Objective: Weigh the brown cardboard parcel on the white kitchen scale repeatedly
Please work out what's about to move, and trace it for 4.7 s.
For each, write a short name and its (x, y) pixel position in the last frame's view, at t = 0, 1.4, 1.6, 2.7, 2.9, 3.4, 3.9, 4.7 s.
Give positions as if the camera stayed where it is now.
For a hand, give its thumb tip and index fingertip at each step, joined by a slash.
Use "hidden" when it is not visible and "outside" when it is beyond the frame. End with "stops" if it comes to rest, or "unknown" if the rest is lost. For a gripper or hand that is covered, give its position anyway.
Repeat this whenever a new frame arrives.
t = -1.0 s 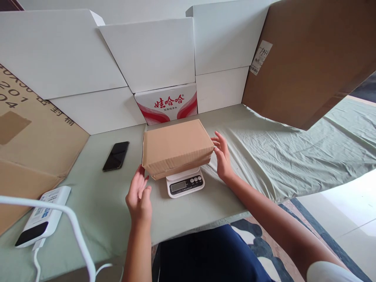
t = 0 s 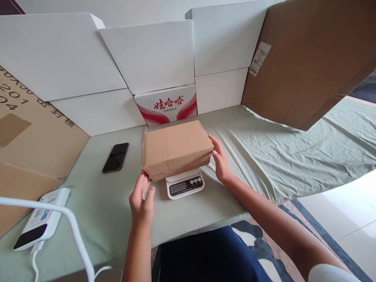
brown cardboard parcel: (176, 149) (173, 131) (173, 131) (173, 136) (176, 148) stops
left hand: (152, 184)/(143, 170) (144, 152)/(136, 142) (151, 152)/(145, 142) (154, 173)/(144, 155) (155, 185)/(146, 167) (154, 185)/(143, 170) (154, 185)/(145, 169) (153, 184)/(140, 167)
right hand: (212, 149)/(208, 136) (199, 131)/(201, 120) (195, 133)/(196, 122) (202, 151)/(206, 128) (206, 159)/(209, 137) (205, 159)/(206, 140) (205, 159)/(205, 140) (210, 153)/(209, 134)

